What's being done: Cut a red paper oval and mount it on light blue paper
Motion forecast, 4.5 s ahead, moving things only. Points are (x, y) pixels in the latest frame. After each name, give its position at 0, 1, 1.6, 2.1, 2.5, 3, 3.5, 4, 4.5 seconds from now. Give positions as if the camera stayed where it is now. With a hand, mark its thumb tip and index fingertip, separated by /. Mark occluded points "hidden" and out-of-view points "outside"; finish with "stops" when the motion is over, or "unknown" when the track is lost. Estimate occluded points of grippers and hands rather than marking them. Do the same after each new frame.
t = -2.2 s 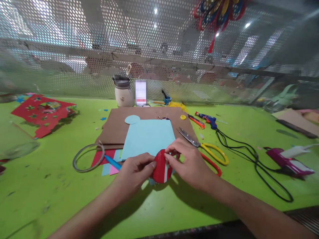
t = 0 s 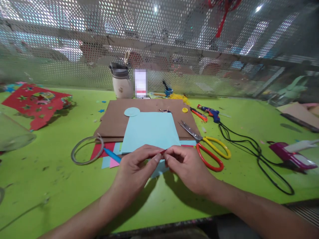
red paper oval with star cutout: (162, 153) (156, 166) (158, 170) (158, 157) (158, 159) (157, 159) (160, 155) (159, 156) (161, 153)
white tape backing strip: hidden (159, 171) (161, 173) (159, 162) (160, 163) (160, 161) hidden hidden hidden
left hand: (162, 156)/(167, 158) (160, 156)/(158, 158) (157, 155)/(158, 163) (158, 155)/(161, 156) (155, 157)/(159, 146) (153, 156)/(157, 144) (155, 164)/(161, 146) (154, 161)/(160, 144) (154, 163)/(161, 145)
right hand: (164, 157)/(165, 165) (163, 155)/(165, 159) (165, 155)/(161, 156) (164, 152)/(165, 162) (165, 154)/(167, 164) (164, 154)/(165, 161) (162, 153)/(163, 162) (164, 155)/(164, 163) (163, 153)/(163, 157)

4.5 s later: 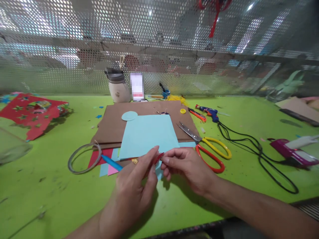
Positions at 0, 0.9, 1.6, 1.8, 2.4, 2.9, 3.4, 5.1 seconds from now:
red paper oval with star cutout: (159, 158) (160, 160) (158, 158) (161, 157) (161, 158) (152, 165) (139, 150) (140, 150)
white tape backing strip: hidden hidden hidden hidden hidden (157, 167) (146, 151) hidden
left hand: (152, 169)/(158, 150) (153, 170)/(160, 151) (153, 168)/(157, 149) (153, 171)/(159, 151) (153, 172)/(160, 153) (149, 156)/(149, 143) (136, 145)/(136, 135) (132, 144)/(137, 132)
right hand: (161, 159)/(162, 162) (162, 159)/(163, 162) (162, 158)/(162, 162) (161, 159)/(162, 162) (161, 158)/(162, 162) (160, 158)/(163, 162) (165, 159)/(167, 163) (250, 201)/(250, 204)

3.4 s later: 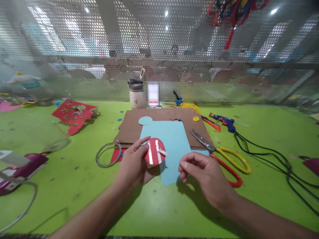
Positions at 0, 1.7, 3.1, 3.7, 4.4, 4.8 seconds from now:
red paper oval with star cutout: (155, 151) (155, 151) hidden (155, 151) (161, 153) (162, 154)
small light blue paper sheet: (170, 169) (170, 169) (198, 148) (196, 157) (191, 178) (165, 168)
white tape backing strip: (162, 152) hidden (160, 178) stops
right hand: (179, 161)/(181, 166) (272, 219)/(273, 223) (211, 138)/(210, 135) (199, 145)/(192, 130) (204, 153)/(194, 127) (174, 152)/(171, 136)

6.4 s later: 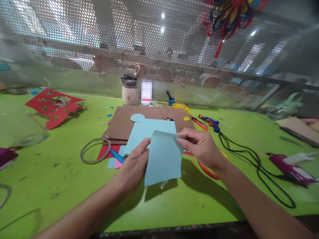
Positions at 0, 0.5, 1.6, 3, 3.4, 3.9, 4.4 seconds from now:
small light blue paper sheet: (164, 159) (164, 161) (164, 161) (161, 161) (159, 156) (160, 163) (161, 169)
left hand: (160, 148)/(163, 146) (162, 149)/(165, 143) (165, 152)/(168, 140) (164, 154)/(159, 139) (159, 148)/(159, 136) (163, 151)/(164, 149) (163, 152)/(164, 154)
right hand: (177, 141)/(173, 142) (177, 143)/(172, 145) (175, 145)/(176, 146) (172, 146)/(173, 146) (165, 155)/(163, 156) (164, 158)/(159, 157) (163, 155)/(161, 160)

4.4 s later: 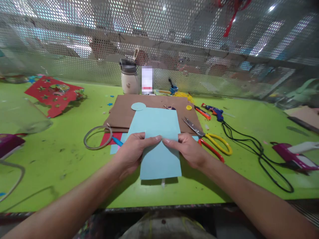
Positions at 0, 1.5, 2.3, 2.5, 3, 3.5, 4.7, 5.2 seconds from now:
small light blue paper sheet: (161, 155) (166, 125) (166, 126) (167, 125) (168, 126) (172, 137) (172, 126) (166, 123)
left hand: (164, 139)/(164, 141) (166, 145)/(167, 142) (164, 139)/(160, 144) (166, 141)/(162, 143) (165, 141)/(164, 143) (165, 136)/(164, 137) (169, 146)/(169, 149) (165, 129)/(161, 128)
right hand: (163, 141)/(161, 146) (171, 136)/(171, 142) (172, 135)/(175, 141) (174, 135)/(176, 140) (176, 133)/(178, 137) (174, 136)/(174, 141) (181, 131)/(182, 140) (173, 139)/(176, 146)

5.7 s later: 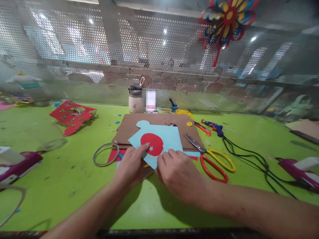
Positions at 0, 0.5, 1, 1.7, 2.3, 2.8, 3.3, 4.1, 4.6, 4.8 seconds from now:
red paper oval with star cutout: (152, 144) (159, 147) (162, 149) (157, 147) (157, 145) (163, 155) (169, 166) (169, 175) (170, 163) (171, 161)
small light blue paper sheet: (150, 147) (155, 149) (157, 152) (153, 149) (153, 147) (164, 159) (168, 167) (168, 177) (168, 163) (169, 162)
white tape backing strip: (171, 165) (171, 165) (171, 165) (171, 165) (174, 171) hidden hidden hidden hidden hidden
left hand: (152, 145)/(152, 152) (157, 147)/(160, 144) (159, 149)/(160, 151) (154, 145)/(158, 143) (154, 144)/(157, 144) (163, 154)/(165, 152) (172, 166)/(171, 163) (163, 156)/(161, 159) (164, 145)/(167, 145) (165, 143)/(169, 145)
right hand: (162, 167)/(163, 170) (173, 151)/(178, 153) (173, 156)/(176, 161) (183, 155)/(189, 164) (172, 170)/(168, 180) unknown

